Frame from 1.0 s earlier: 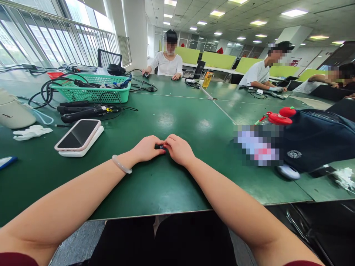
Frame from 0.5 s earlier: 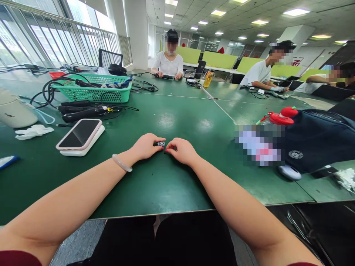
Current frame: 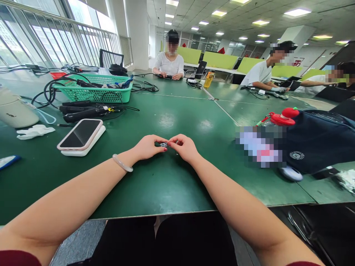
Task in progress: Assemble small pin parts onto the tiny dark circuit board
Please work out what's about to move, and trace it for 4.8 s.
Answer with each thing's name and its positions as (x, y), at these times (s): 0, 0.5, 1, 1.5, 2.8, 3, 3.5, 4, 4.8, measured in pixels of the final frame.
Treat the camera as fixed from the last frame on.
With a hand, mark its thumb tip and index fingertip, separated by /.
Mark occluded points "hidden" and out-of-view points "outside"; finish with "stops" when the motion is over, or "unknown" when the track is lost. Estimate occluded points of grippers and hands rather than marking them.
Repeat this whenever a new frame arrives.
right hand: (168, 144)/(168, 144) (170, 143)/(169, 143) (170, 143)/(165, 143) (175, 152)/(177, 149) (173, 154)/(172, 154) (178, 150)/(175, 148) (174, 151)/(173, 152) (176, 146)/(176, 149) (170, 145)/(169, 147)

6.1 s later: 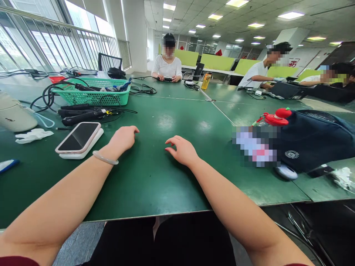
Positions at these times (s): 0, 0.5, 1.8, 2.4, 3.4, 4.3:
tiny dark circuit board: hidden hidden (152, 137) (162, 145) (158, 142) (165, 143)
left hand: (135, 137)/(139, 134) (122, 137)/(123, 135) (156, 139)/(156, 142) (165, 147)/(167, 149) (157, 144)/(165, 141) (167, 148)/(170, 138)
right hand: (167, 148)/(166, 145) (171, 147)/(169, 144) (169, 149)/(167, 150) (175, 144)/(168, 142) (169, 156)/(168, 156) (167, 141)/(169, 144)

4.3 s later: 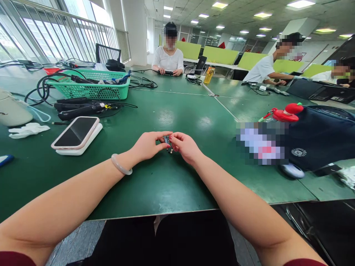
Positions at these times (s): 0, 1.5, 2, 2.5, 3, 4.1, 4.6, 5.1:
left hand: (169, 145)/(172, 134) (167, 145)/(172, 129) (167, 145)/(173, 129) (168, 146)/(173, 129) (162, 138)/(166, 139) (163, 144)/(166, 139) (166, 148)/(169, 143) (164, 147)/(168, 140)
right hand: (169, 137)/(171, 141) (168, 139)/(168, 138) (168, 140)/(167, 140) (166, 141)/(168, 143) (170, 148)/(169, 150) (168, 145)/(168, 148) (167, 143)/(166, 144) (176, 149)/(173, 148)

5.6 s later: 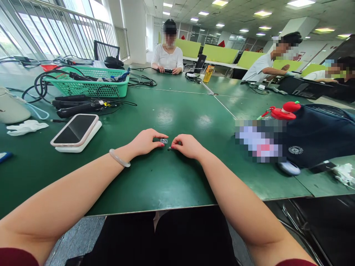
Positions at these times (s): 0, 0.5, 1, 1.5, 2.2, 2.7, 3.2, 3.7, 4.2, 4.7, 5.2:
tiny dark circuit board: (164, 140) (164, 141) (164, 141) (163, 141) (163, 140) (164, 138) (164, 136) stops
left hand: (164, 144)/(167, 138) (164, 145)/(168, 138) (164, 145)/(167, 138) (166, 146)/(168, 141) (164, 143)/(165, 136) (167, 143)/(169, 136) (168, 140)/(170, 134) stops
right hand: (173, 146)/(173, 149) (173, 145)/(172, 147) (173, 146)/(173, 148) (167, 141)/(166, 143) (169, 149)/(169, 146) (167, 139)/(168, 140) (169, 136)/(170, 137) (169, 137)/(169, 139) (170, 137)/(169, 139) (171, 141)/(167, 137) (172, 152)/(173, 152)

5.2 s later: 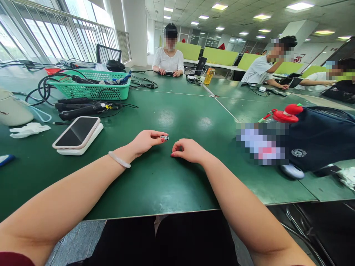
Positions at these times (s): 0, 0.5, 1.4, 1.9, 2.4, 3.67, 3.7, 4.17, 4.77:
tiny dark circuit board: hidden hidden hidden hidden hidden hidden hidden (117, 120) (156, 136)
left hand: (168, 141)/(168, 136) (168, 145)/(169, 139) (168, 149)/(169, 143) (168, 145)/(169, 138) (168, 142)/(171, 138) (120, 130)/(122, 129) (121, 130)/(122, 129) (123, 123)/(120, 123) (160, 135)/(159, 140)
right hand: (173, 155)/(174, 155) (178, 148)/(178, 150) (169, 142)/(168, 145) (170, 142)/(170, 141) (164, 145)/(168, 144) (168, 142)/(172, 146) (168, 142)/(171, 147) (170, 144)/(170, 148) (170, 145)/(169, 148)

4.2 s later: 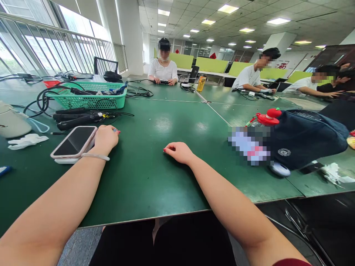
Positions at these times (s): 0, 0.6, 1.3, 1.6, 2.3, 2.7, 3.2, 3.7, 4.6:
tiny dark circuit board: (114, 129) (151, 142) (159, 150) (159, 145) (162, 146) (162, 146) (162, 147) (160, 149) (155, 143)
left hand: (120, 131)/(117, 131) (155, 141)/(154, 146) (163, 151)/(162, 155) (160, 145)/(163, 148) (162, 150)/(166, 142) (164, 152)/(164, 145) (164, 152)/(164, 145) (162, 153)/(166, 141) (158, 148)/(159, 143)

